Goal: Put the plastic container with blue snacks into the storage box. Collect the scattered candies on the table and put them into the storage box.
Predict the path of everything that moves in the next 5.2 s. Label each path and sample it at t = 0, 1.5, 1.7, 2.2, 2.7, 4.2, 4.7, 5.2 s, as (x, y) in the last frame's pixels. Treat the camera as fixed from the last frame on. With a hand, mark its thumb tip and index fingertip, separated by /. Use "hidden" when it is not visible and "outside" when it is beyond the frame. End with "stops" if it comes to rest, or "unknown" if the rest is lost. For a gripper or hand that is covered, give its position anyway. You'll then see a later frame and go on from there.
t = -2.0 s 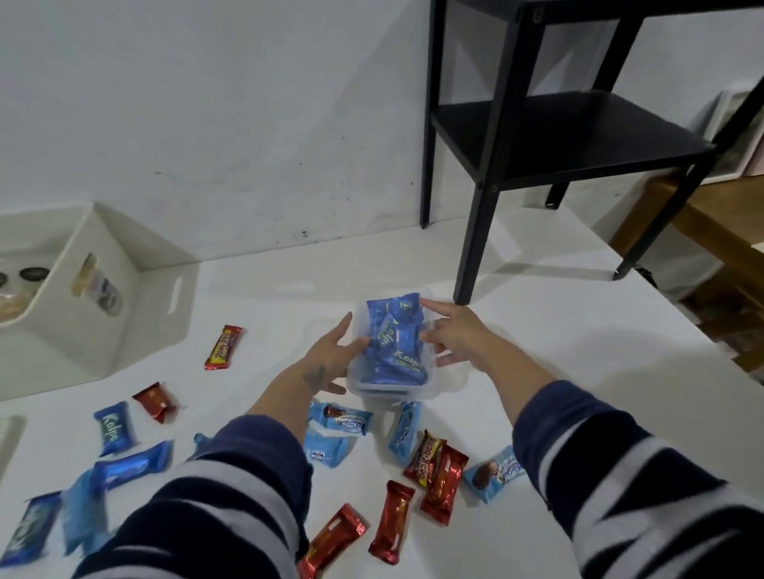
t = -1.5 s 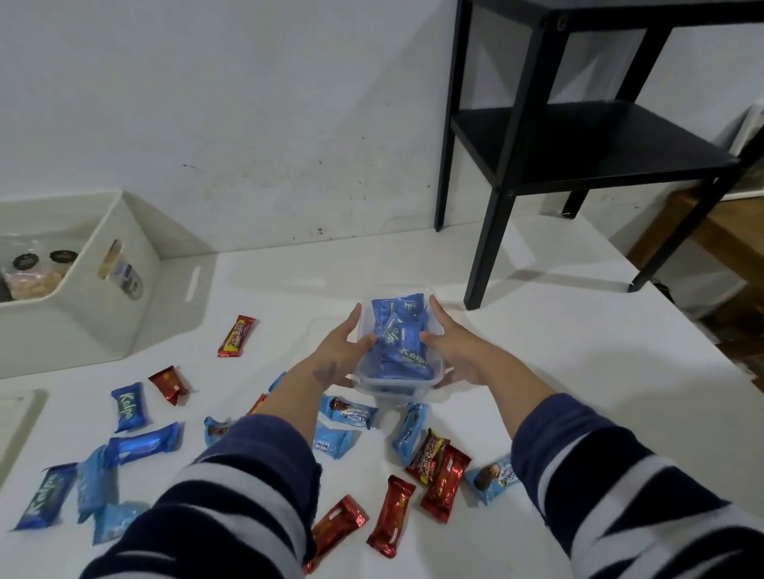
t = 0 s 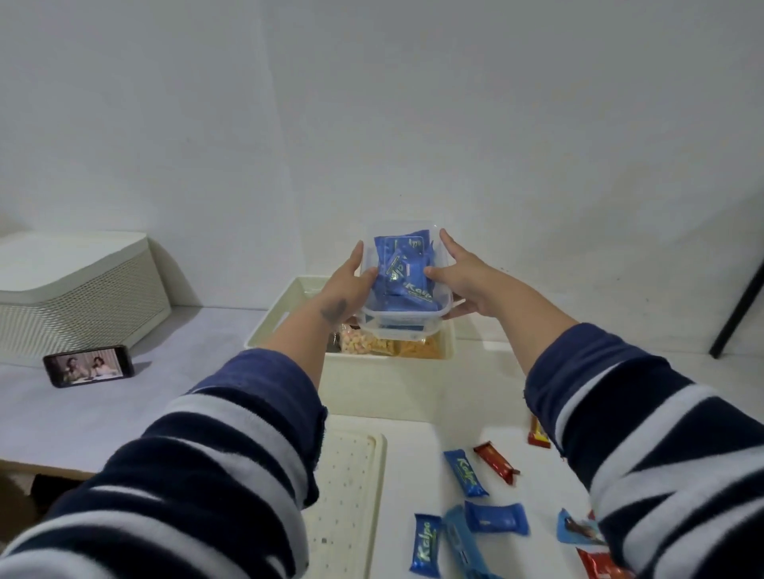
clear plastic container of blue snacks: (403, 278) (408, 353) (417, 353) (421, 349) (420, 341) stops
handful of mostly blue candies: (468, 525) (468, 525) (468, 525) (468, 525) (468, 525) (468, 525) (502, 501) (512, 495)
handful of red and light blue candies: (587, 543) (587, 543) (587, 543) (587, 543) (587, 543) (587, 543) (557, 516) (548, 513)
left hand: (374, 265)/(359, 240) (393, 355)/(378, 327) (402, 362)/(396, 335) (409, 357)/(406, 340) (462, 357)/(473, 342) outside/(478, 524) (533, 529)/(514, 473) (527, 508)/(510, 490)
right hand: (424, 271)/(441, 230) (439, 318)/(449, 306) (439, 337)/(453, 307) (436, 347)/(451, 313) (486, 390)/(500, 370) outside/(629, 506) (569, 537)/(560, 486) (563, 519)/(567, 497)

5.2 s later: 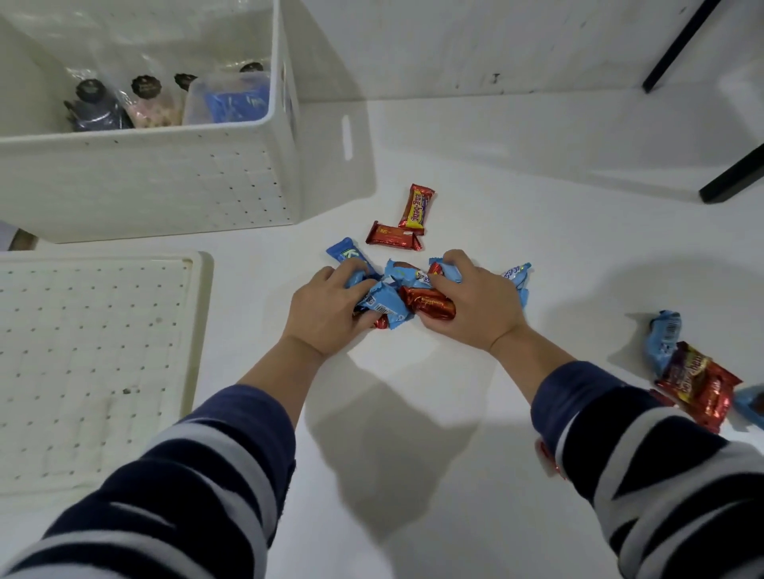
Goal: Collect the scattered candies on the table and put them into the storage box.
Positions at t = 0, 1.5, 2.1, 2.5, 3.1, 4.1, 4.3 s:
handful of mostly blue candies: (372, 295) (372, 315) (169, 208) outside (94, 119) hidden hidden
handful of red and light blue candies: (432, 293) (442, 290) (343, 157) outside (134, 110) hidden hidden
left hand: (380, 309)/(367, 291) (382, 335)/(369, 307) (153, 257)/(119, 218) outside (66, 129)/(58, 124) (369, 132)/(380, 115) (519, 260)/(512, 232)
right hand: (422, 311)/(432, 286) (437, 319)/(456, 311) (344, 223)/(374, 202) outside (58, 105)/(80, 117) (442, 188)/(490, 148) (638, 330)/(671, 289)

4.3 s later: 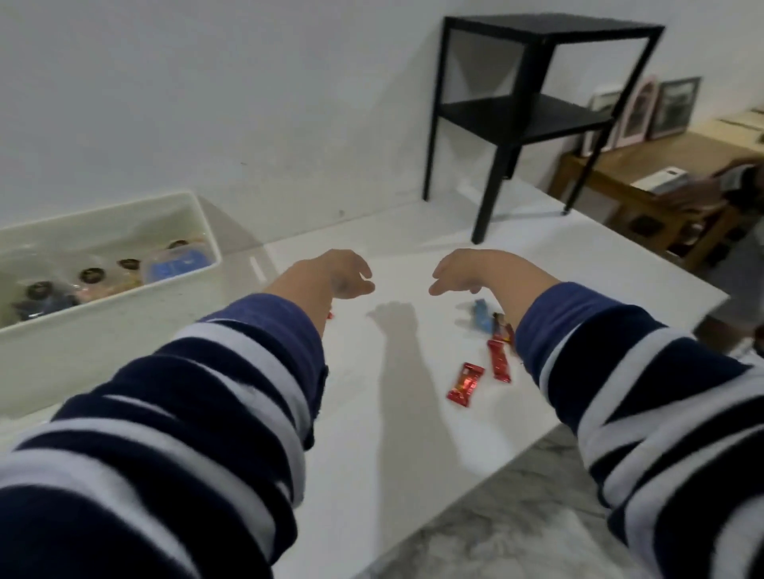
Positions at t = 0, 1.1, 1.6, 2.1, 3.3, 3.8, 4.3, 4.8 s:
handful of red candy bars: (477, 376) (477, 376) (480, 364) (451, 365) (309, 319) (314, 326) (327, 362) (200, 305)
small handful of blue, red and yellow candies: (493, 322) (493, 322) (499, 318) (483, 323) (318, 275) (320, 286) (351, 308) (260, 257)
left hand: (373, 282)/(367, 274) (502, 354)/(473, 329) (506, 364)/(453, 340) (472, 374)/(459, 361) (300, 321)/(292, 306) (316, 320)/(301, 320) (328, 360)/(314, 365) (200, 307)/(180, 305)
right hand: (430, 291)/(441, 274) (520, 336)/(528, 316) (487, 330)/(495, 299) (479, 338)/(477, 327) (309, 283)/(312, 274) (321, 296)/(315, 284) (353, 322)/(344, 307) (267, 277)/(248, 255)

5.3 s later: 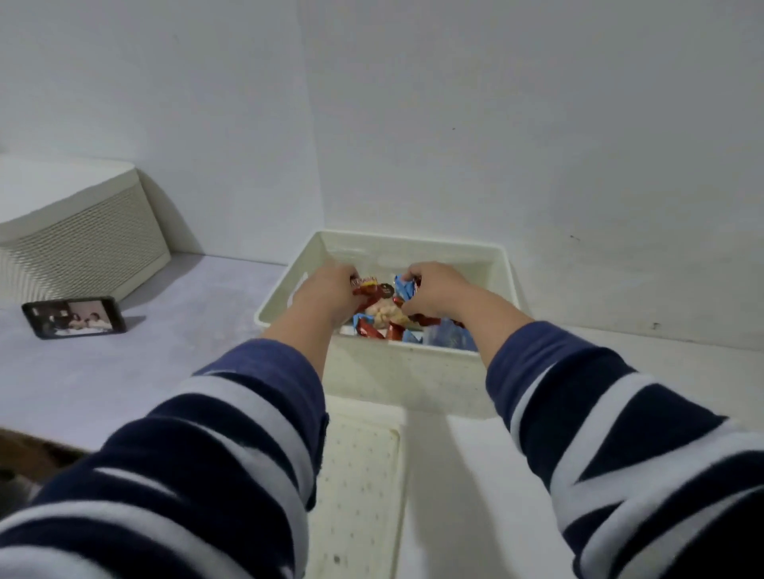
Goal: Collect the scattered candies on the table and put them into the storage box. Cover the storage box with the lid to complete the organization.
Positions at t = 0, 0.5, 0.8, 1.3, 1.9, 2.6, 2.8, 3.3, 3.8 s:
handful of red candy bars: (365, 293) (354, 332) hidden hidden hidden hidden hidden hidden hidden
small handful of blue, red and yellow candies: (407, 288) (383, 329) (383, 329) hidden hidden hidden hidden hidden hidden
white perforated box lid: (346, 495) (346, 495) (346, 495) (346, 495) (273, 505) (275, 425) (316, 356) (394, 297) (405, 299)
left hand: (373, 295)/(358, 291) (352, 300)/(345, 274) (349, 317)/(348, 312) (242, 444)/(243, 420) (148, 510)/(146, 458) (150, 459)/(119, 398) (191, 383)/(159, 326) (302, 293)/(280, 264) (327, 284)/(307, 269)
right hand: (401, 309)/(399, 282) (378, 286)/(383, 291) (401, 333)/(402, 321) (384, 471)/(397, 423) (329, 546)/(379, 504) (331, 493)/(386, 438) (373, 415)/(426, 365) (465, 299)/(485, 283) (471, 294)/(493, 285)

